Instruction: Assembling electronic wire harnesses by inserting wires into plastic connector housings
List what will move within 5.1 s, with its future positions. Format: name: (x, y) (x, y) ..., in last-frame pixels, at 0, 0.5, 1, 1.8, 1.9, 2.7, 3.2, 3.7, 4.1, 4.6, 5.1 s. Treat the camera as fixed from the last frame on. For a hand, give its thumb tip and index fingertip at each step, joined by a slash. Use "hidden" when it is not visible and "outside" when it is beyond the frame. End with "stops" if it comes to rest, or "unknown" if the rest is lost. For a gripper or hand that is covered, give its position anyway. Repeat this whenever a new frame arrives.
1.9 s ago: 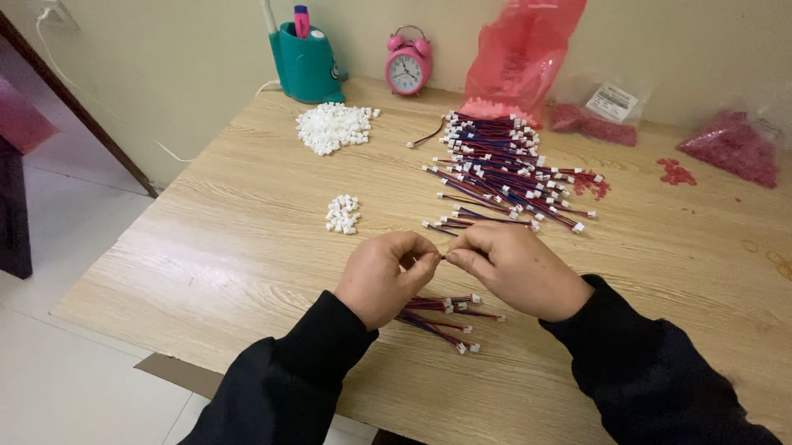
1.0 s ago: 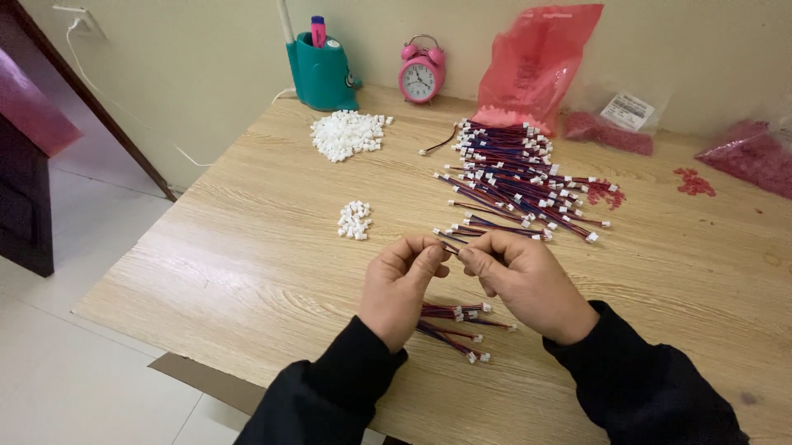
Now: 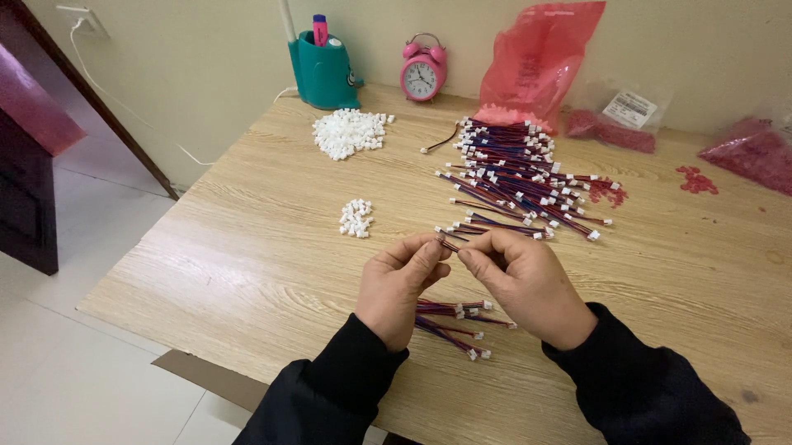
red, blue and black wire harness: (455, 248) (455, 250) (447, 258) (451, 267) (451, 269) (461, 273) stops
white plastic connector housing: hidden hidden hidden hidden hidden hidden (367, 241) (394, 243) (418, 245) (430, 251) (431, 251)
left hand: (437, 243)/(439, 238) (432, 242)/(440, 242) (431, 254)/(436, 253) (368, 245)/(373, 234) (357, 243)/(359, 232) (362, 236)/(362, 227) (367, 248)/(371, 234) (376, 249)/(373, 247) (413, 245)/(422, 234) (424, 249)/(434, 238) (426, 249)/(436, 243)
right hand: (465, 252)/(457, 253) (464, 251)/(455, 253) (457, 256)/(449, 255) (440, 258)/(437, 262) (440, 260)/(437, 265) (451, 264)/(448, 270) (454, 264)/(449, 269) (458, 265)/(453, 268) (461, 267)/(456, 269) stops

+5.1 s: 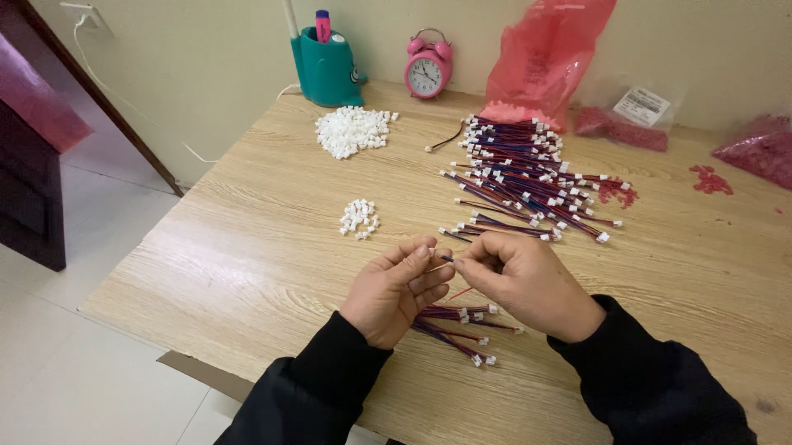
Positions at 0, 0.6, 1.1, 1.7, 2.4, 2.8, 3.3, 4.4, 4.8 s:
red, blue and black wire harness: (465, 269) (466, 268) (467, 270) (464, 270) (464, 271) (452, 255) (462, 259) stops
left hand: (425, 250)/(436, 243) (428, 257)/(436, 248) (430, 257)/(437, 248) (434, 260)/(439, 252) (435, 262)/(440, 254) (418, 248)/(427, 243) (429, 256)/(437, 251) stops

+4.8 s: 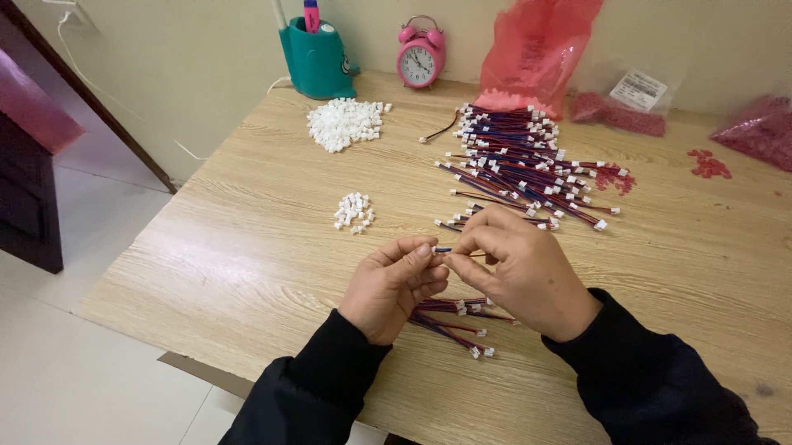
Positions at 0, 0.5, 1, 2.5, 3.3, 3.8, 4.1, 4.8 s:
red, blue and black wire harness: (455, 252) (456, 253) (456, 254) (434, 274) hidden hidden hidden hidden
white plastic connector housing: (433, 250) (436, 250) (440, 251) (452, 275) hidden hidden hidden hidden
left hand: (426, 248)/(434, 244) (429, 250)/(437, 245) (433, 253)/(440, 246) (433, 276)/(439, 268) (455, 242)/(458, 235) (429, 246)/(433, 240) (447, 248)/(449, 236) (444, 237)/(445, 233)
right hand: (456, 253)/(458, 260) (454, 250)/(464, 265) (454, 252)/(464, 267) (458, 279)/(453, 276) (468, 229)/(464, 232) (476, 228)/(474, 210) (457, 242)/(456, 252) (461, 237)/(456, 239)

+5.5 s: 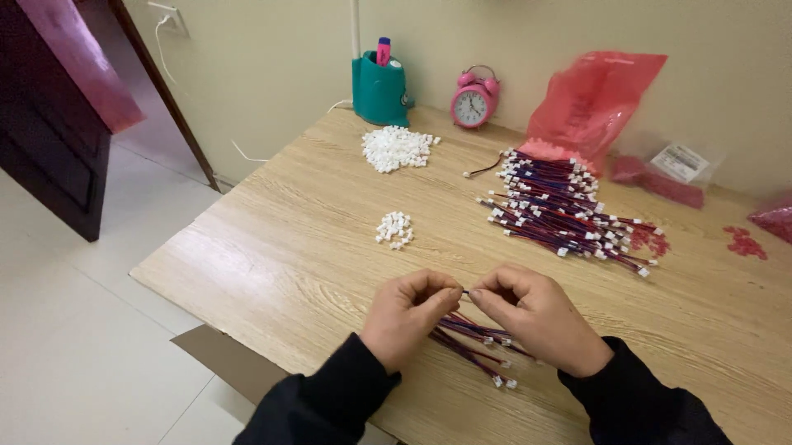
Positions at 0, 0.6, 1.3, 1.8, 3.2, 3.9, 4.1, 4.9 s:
red, blue and black wire harness: (470, 293) (489, 308) (500, 301) stops
left hand: (459, 294)/(458, 296) (396, 249)/(392, 247) (454, 285)/(449, 269) (460, 288)/(463, 277) (462, 287)/(469, 287) (455, 285)/(462, 278) (458, 291)/(467, 282) (461, 292)/(465, 275)
right hand: (473, 294)/(475, 305) (476, 297)/(476, 306) (490, 294)/(483, 296) (488, 295)/(487, 300) (488, 292)/(487, 299) (490, 292)/(490, 300) (487, 296)/(488, 304) (490, 297)/(491, 307)

